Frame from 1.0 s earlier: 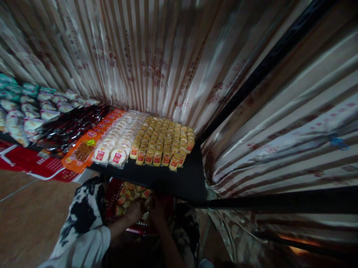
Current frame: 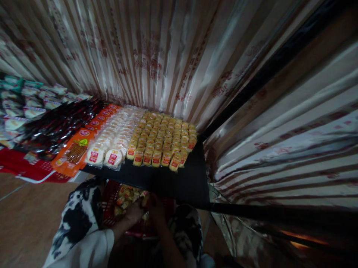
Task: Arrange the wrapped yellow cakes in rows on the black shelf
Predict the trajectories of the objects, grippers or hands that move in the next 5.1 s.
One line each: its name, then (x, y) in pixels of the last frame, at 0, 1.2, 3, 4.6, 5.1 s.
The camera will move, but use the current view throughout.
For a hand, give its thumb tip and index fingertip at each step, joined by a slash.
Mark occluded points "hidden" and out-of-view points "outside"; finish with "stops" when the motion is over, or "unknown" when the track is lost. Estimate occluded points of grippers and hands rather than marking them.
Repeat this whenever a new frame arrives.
wrapped yellow cake: (145, 199) (185, 176) (192, 148) stops
left hand: (144, 209)/(146, 201) (187, 180)/(195, 170) (198, 173)/(202, 167) unknown
right hand: (151, 201)/(148, 193) (184, 182)/(187, 172) (199, 161)/(202, 155) (151, 192)/(152, 189) (157, 203)/(153, 200)

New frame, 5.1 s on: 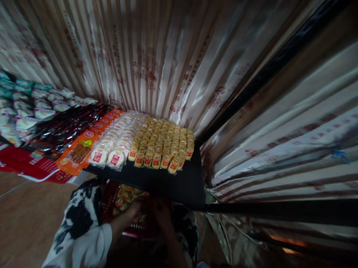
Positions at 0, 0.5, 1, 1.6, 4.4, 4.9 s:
wrapped yellow cake: hidden (146, 208) (166, 193) (198, 161) (190, 156) (190, 156)
left hand: (151, 200)/(152, 201) (144, 207)/(142, 205) (166, 195)/(169, 186) (198, 174)/(195, 165) unknown
right hand: (155, 204)/(152, 201) (153, 210)/(151, 202) (170, 201)/(170, 191) (196, 166)/(197, 161) unknown

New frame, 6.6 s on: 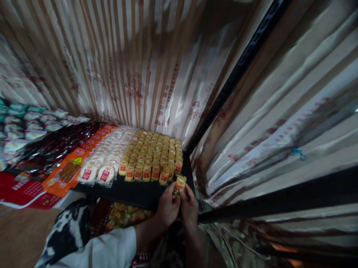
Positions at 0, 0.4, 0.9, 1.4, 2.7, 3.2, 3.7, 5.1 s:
wrapped yellow cake: (180, 182) (181, 171) (180, 170) (179, 170) stops
left hand: (177, 196)/(178, 182) (182, 186)/(182, 175) (179, 184)/(181, 176) (178, 185)/(180, 178) unknown
right hand: (182, 189)/(184, 182) (182, 176)/(184, 172) (181, 176)/(183, 169) (178, 178)/(182, 169) unknown

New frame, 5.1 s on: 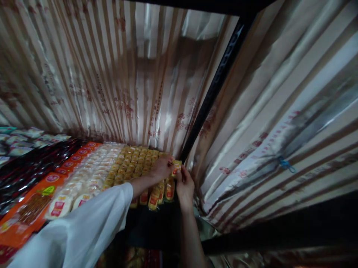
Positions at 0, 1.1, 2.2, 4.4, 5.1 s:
wrapped yellow cake: hidden hidden hidden outside (158, 200)
left hand: (173, 166)/(176, 163) (174, 159)/(177, 156) (177, 175)/(182, 174) outside (154, 203)/(156, 196)

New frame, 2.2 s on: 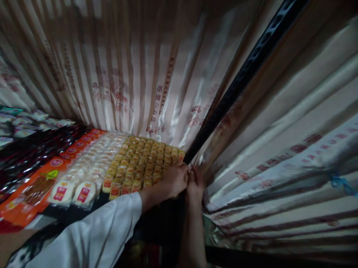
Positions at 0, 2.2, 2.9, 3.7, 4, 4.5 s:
wrapped yellow cake: (189, 169) (180, 157) (180, 157) hidden hidden hidden
wrapped yellow cake: hidden (116, 261) (162, 201) (190, 156) (186, 157) (186, 159)
left hand: (185, 173)/(191, 172) outside/(115, 267) (158, 203)/(161, 194) (186, 156)/(187, 153) (184, 157)/(184, 156) (184, 157)/(185, 157)

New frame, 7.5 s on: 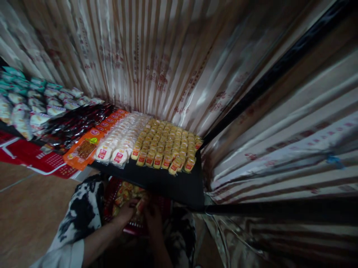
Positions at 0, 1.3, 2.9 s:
wrapped yellow cake: (140, 205) (211, 149) (203, 150)
left hand: (136, 212)/(140, 203) (208, 158)/(211, 154) (201, 153)/(204, 154)
right hand: (146, 207)/(148, 202) (209, 155)/(214, 151) (204, 155)/(202, 151)

